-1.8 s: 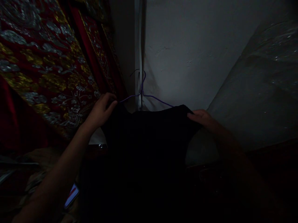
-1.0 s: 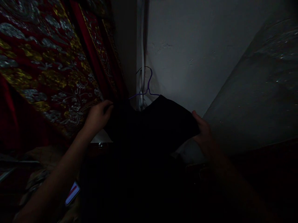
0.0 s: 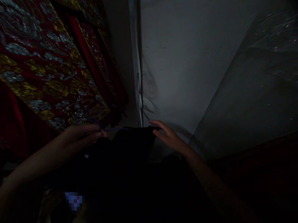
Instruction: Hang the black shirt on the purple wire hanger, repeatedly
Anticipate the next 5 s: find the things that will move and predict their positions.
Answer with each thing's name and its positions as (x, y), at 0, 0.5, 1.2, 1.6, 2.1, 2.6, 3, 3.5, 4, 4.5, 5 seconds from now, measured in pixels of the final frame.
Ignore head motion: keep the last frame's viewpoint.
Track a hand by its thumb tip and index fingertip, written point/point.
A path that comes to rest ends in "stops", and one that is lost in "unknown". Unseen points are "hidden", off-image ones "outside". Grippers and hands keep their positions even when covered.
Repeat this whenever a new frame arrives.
black shirt: (123, 167) (135, 143) (147, 148) (146, 150) (147, 151) (140, 154) (141, 156) (142, 152) (139, 150) (140, 152) (140, 161)
purple wire hanger: (106, 128) (133, 86) (138, 100) stops
right hand: (154, 130)/(152, 126) (174, 90)/(172, 97) (164, 137)/(164, 138) (141, 156)/(144, 160) (145, 139)/(146, 145) (145, 108)/(146, 114) (146, 115)/(148, 120) (143, 118)/(144, 122) (145, 131)/(145, 137) (145, 141)/(144, 148) (150, 142)/(150, 148)

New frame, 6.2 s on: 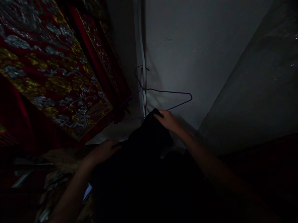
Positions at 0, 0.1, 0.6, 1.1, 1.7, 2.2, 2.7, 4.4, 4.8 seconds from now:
black shirt: (137, 164) (139, 165) (144, 161) (151, 152) (152, 149) (155, 147) (149, 143) (139, 139) (139, 144)
purple wire hanger: (145, 97) (145, 97) (147, 97) (145, 95) (145, 95) (143, 94) (142, 93) (145, 89) (149, 97)
left hand: (123, 147)/(122, 146) (118, 142)/(117, 142) (117, 111)/(121, 104) (113, 109)/(119, 105) (114, 110)/(120, 106) (121, 103)/(125, 101) (117, 101)/(119, 101) (127, 134)/(120, 130) (136, 147)/(134, 144)
right hand: (153, 114)/(154, 118) (156, 115)/(158, 120) (161, 119)/(154, 117) (184, 106)/(190, 91) (184, 99)/(183, 99) unknown

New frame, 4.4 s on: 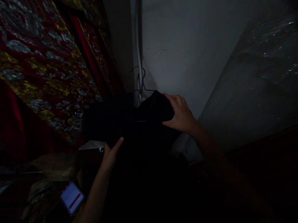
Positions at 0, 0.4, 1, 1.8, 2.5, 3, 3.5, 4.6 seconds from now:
black shirt: (135, 142) (135, 148) (137, 147) (141, 148) (139, 152) (141, 174) (149, 177) (140, 164)
purple wire hanger: (142, 94) (145, 102) (145, 102) (145, 102) (145, 102) (145, 102) (145, 102) (153, 105)
left hand: (123, 138)/(115, 133) (132, 150)/(130, 148) (133, 159)/(127, 151) (138, 127)/(138, 117) (92, 119)/(93, 117) (123, 138)/(124, 138) (145, 155)/(145, 153) (104, 127)/(104, 129)
right hand: (161, 119)/(163, 93) (144, 144)/(145, 158) (139, 153)/(140, 163) (145, 105)/(145, 116) (136, 141)/(137, 152) (142, 145)/(143, 142) (153, 135)/(149, 136) (164, 122)/(164, 126)

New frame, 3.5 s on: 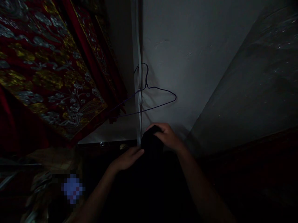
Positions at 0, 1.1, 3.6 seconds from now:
black shirt: (147, 173) (138, 160) (144, 146)
left hand: (144, 152)/(143, 149) (101, 122)/(102, 124) (123, 100)/(121, 101)
right hand: (152, 131)/(148, 133) (164, 119)/(164, 122) (186, 104)/(175, 109)

